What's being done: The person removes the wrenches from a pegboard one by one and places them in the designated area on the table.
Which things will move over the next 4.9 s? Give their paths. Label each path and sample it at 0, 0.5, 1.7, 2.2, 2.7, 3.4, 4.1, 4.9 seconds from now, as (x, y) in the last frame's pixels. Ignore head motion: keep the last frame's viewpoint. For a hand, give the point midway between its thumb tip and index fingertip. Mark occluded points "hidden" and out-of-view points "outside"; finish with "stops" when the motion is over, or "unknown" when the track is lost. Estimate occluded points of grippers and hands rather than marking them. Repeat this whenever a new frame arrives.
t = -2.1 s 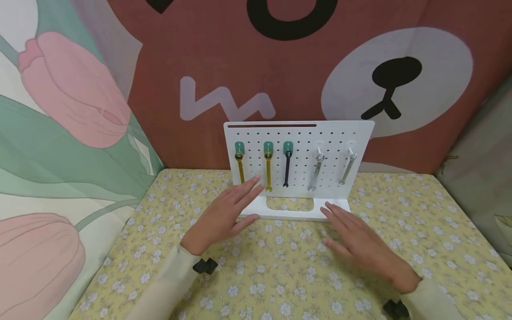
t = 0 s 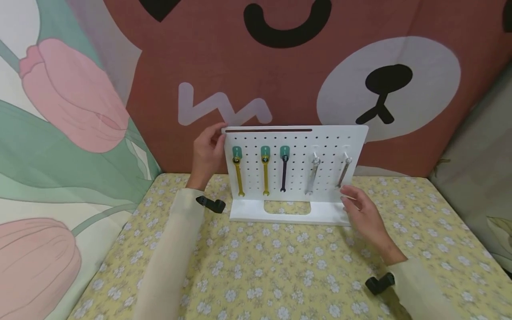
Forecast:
small silver wrench: (344, 172) (344, 172) (344, 175) (346, 178) (347, 183) (354, 181) (363, 191) (353, 212)
right hand: (346, 191) (348, 185) (342, 184) (346, 186) (349, 189) (355, 187) (366, 196) (357, 213)

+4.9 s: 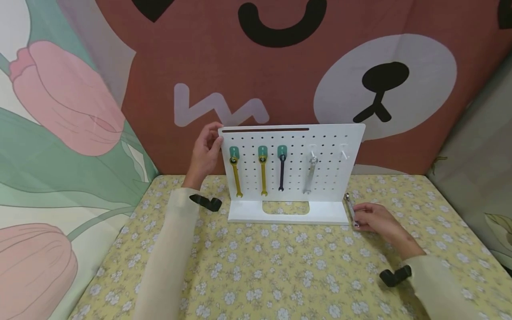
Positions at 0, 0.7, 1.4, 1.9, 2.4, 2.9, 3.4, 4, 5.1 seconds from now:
large silver wrench: (310, 175) (310, 175) (310, 175) (310, 175) (310, 175) (310, 175) (310, 177) (311, 181) (312, 189)
right hand: (356, 212) (352, 213) (346, 204) (335, 195) (321, 188) (314, 181) (311, 182) (312, 187) (315, 186)

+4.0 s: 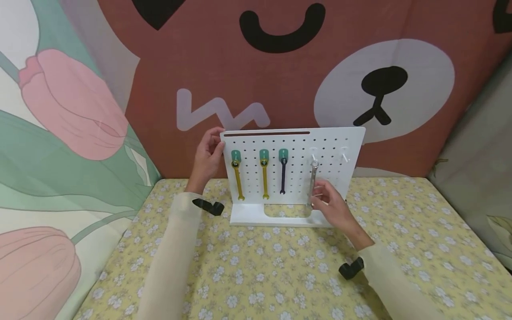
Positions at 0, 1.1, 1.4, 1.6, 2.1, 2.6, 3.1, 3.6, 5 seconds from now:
large silver wrench: (312, 184) (314, 192) (315, 193) (315, 192) (317, 191) (326, 187) (355, 192) (373, 195) (363, 216)
right hand: (313, 190) (317, 189) (317, 189) (319, 189) (320, 186) (328, 183) (356, 186) (375, 190) (365, 211)

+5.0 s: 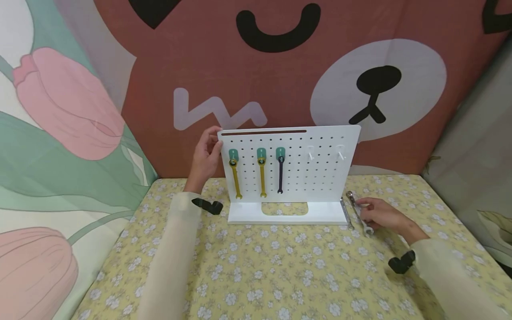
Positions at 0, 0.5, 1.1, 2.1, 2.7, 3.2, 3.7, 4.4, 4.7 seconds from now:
right hand: (361, 208) (359, 210) (360, 212) (337, 200) (308, 198) (291, 192) (279, 188) (283, 181) (288, 177)

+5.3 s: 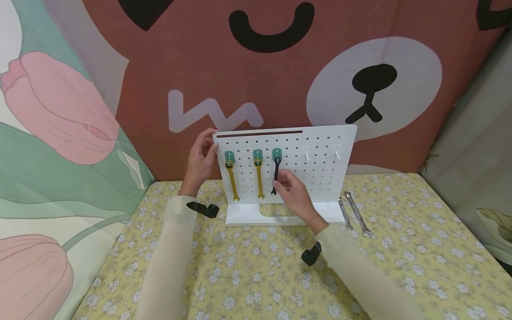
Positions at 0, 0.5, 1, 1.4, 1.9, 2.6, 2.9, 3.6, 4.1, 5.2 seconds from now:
purple wrench: (276, 177) (278, 178) (277, 181) (278, 184) (279, 187) (279, 188) (278, 188) (278, 188) (278, 187) (312, 202)
right hand: (276, 178) (277, 179) (278, 182) (279, 184) (280, 187) (280, 188) (280, 188) (280, 185) (280, 183) (315, 199)

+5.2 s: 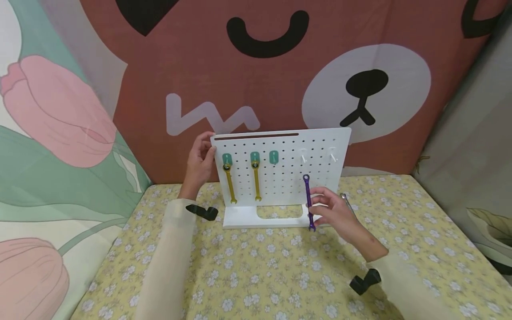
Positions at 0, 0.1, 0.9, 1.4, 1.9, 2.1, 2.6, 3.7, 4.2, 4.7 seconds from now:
purple wrench: (309, 203) (316, 205) (364, 208) (369, 212) stops
right hand: (312, 200) (317, 202) (366, 203) (369, 209) (369, 211) (369, 211) (369, 209) (308, 203) (277, 195) (264, 190)

